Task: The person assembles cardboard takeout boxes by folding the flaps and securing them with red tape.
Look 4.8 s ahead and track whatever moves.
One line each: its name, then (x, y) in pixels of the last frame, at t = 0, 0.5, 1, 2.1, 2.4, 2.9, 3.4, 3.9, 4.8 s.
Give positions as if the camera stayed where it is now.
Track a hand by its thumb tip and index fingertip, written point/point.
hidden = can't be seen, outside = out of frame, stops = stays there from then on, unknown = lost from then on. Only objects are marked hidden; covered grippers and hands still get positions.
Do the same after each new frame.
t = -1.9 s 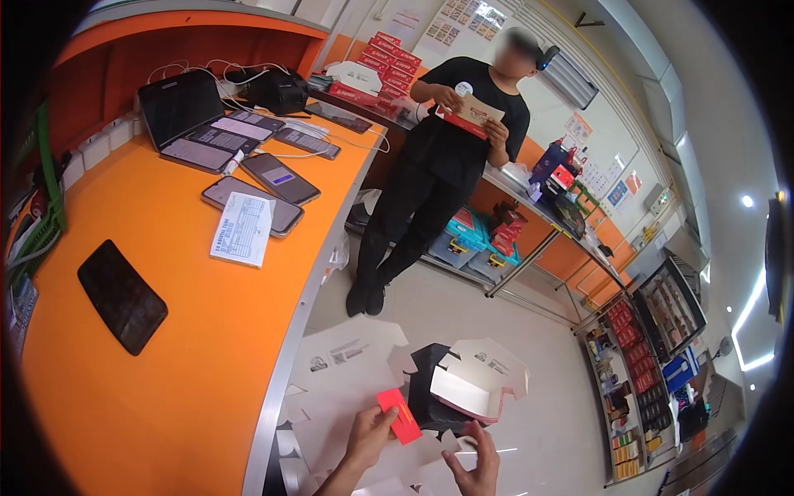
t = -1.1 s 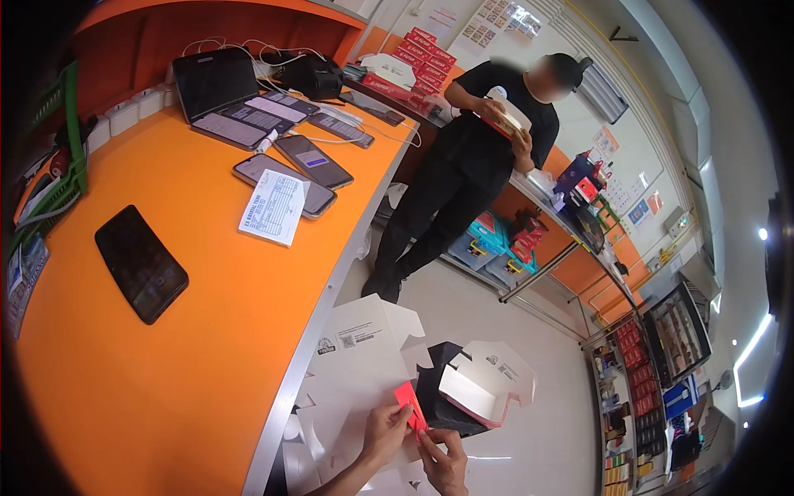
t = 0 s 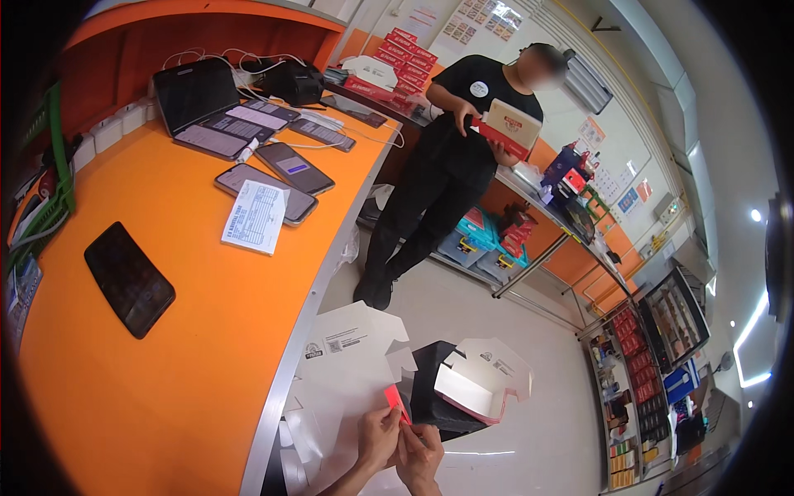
white and red cardboard takeout box: (350, 394) (348, 392) (358, 396) (365, 409) (365, 415) (366, 405) (367, 404) (367, 412) (375, 417)
left hand: (400, 408)/(399, 420) (403, 410)/(405, 413) (436, 430)/(430, 425) (419, 431)/(427, 434) (414, 436)/(415, 436) (418, 433)/(410, 437) (412, 435)/(411, 434) (416, 435)/(415, 433) (442, 441)/(441, 423)
right hand: (401, 434)/(403, 423) (409, 431)/(411, 414) (429, 436)/(419, 418) (420, 419)/(423, 416) (415, 424)/(418, 424) (416, 414)/(419, 412) (412, 420)/(414, 417) (413, 428)/(416, 428) (446, 428)/(434, 423)

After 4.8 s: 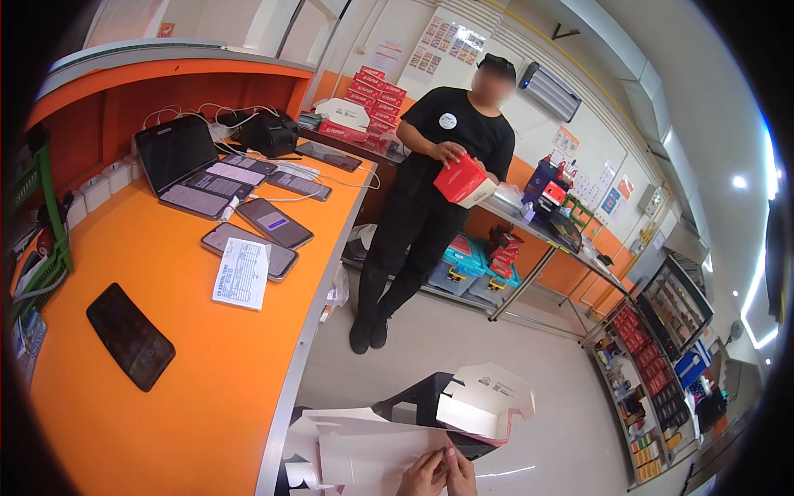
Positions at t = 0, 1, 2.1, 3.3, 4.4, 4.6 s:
white and red cardboard takeout box: (378, 451) (392, 447) (471, 391) (463, 390) (474, 395) (480, 402)
left hand: (447, 467)/(444, 450) (435, 455)/(432, 440) (406, 442)/(412, 436) (367, 435)/(371, 433) stops
right hand: (450, 454)/(439, 451) (438, 464)/(433, 453) (486, 411)/(486, 409) (472, 406)/(480, 404) (495, 408)/(500, 406) (500, 419)/(512, 411)

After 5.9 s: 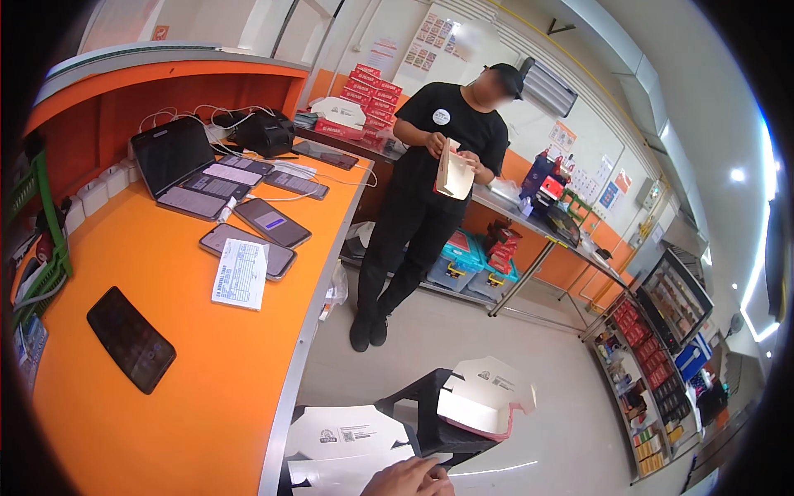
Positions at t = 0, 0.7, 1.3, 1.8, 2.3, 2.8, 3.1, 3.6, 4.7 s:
white and red cardboard takeout box: (350, 461) (340, 437) (356, 431) (358, 431) (371, 423) (378, 417) (367, 419) (372, 435) (373, 443)
left hand: (444, 480)/(432, 460) (392, 437)/(397, 435) (412, 448)/(414, 454) (408, 448)/(411, 458) (410, 452)/(405, 460) (413, 451)/(408, 460) (408, 448)/(408, 460) (426, 470)/(419, 470) (429, 473)/(427, 470)
right hand: (416, 484)/(424, 467) (460, 466)/(469, 446) (429, 475)/(428, 469) (415, 482)/(418, 476) (408, 481)/(408, 477) (409, 477)/(410, 470) (412, 475)/(413, 466) (429, 461)/(427, 455) (435, 449)/(436, 447)

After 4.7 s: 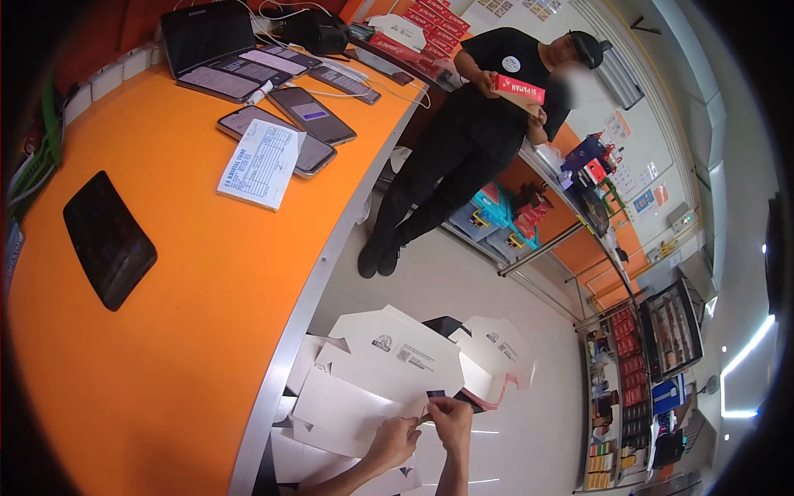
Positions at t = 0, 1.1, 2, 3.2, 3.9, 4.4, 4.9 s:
white and red cardboard takeout box: (375, 391) (376, 389) (479, 359) (487, 362) stops
white and red cardboard takeout box: (310, 461) (310, 461) (310, 461) (310, 461) (342, 373) (338, 377) (341, 386)
left hand: (419, 432)/(417, 428) (397, 437)/(398, 423) (389, 415)/(390, 404) (446, 444)/(438, 432) (396, 399)/(400, 399) (390, 396)/(396, 395) (402, 404)/(403, 412)
right hand: (431, 406)/(431, 404) (409, 418)/(407, 415) (498, 379)/(501, 375) (414, 446)/(408, 432) (441, 457)/(448, 439) (426, 456)/(433, 439) (416, 446)/(417, 437)

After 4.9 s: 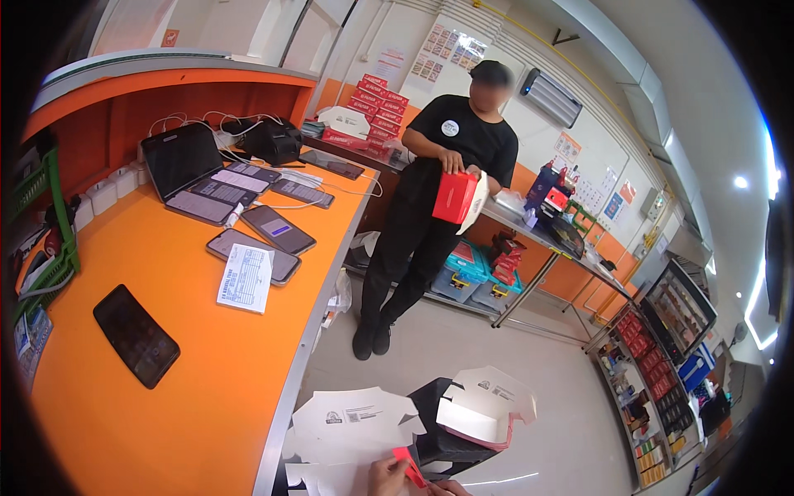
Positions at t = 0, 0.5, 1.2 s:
right hand: (430, 494)/(428, 485) outside/(415, 493) (415, 491)/(416, 493)

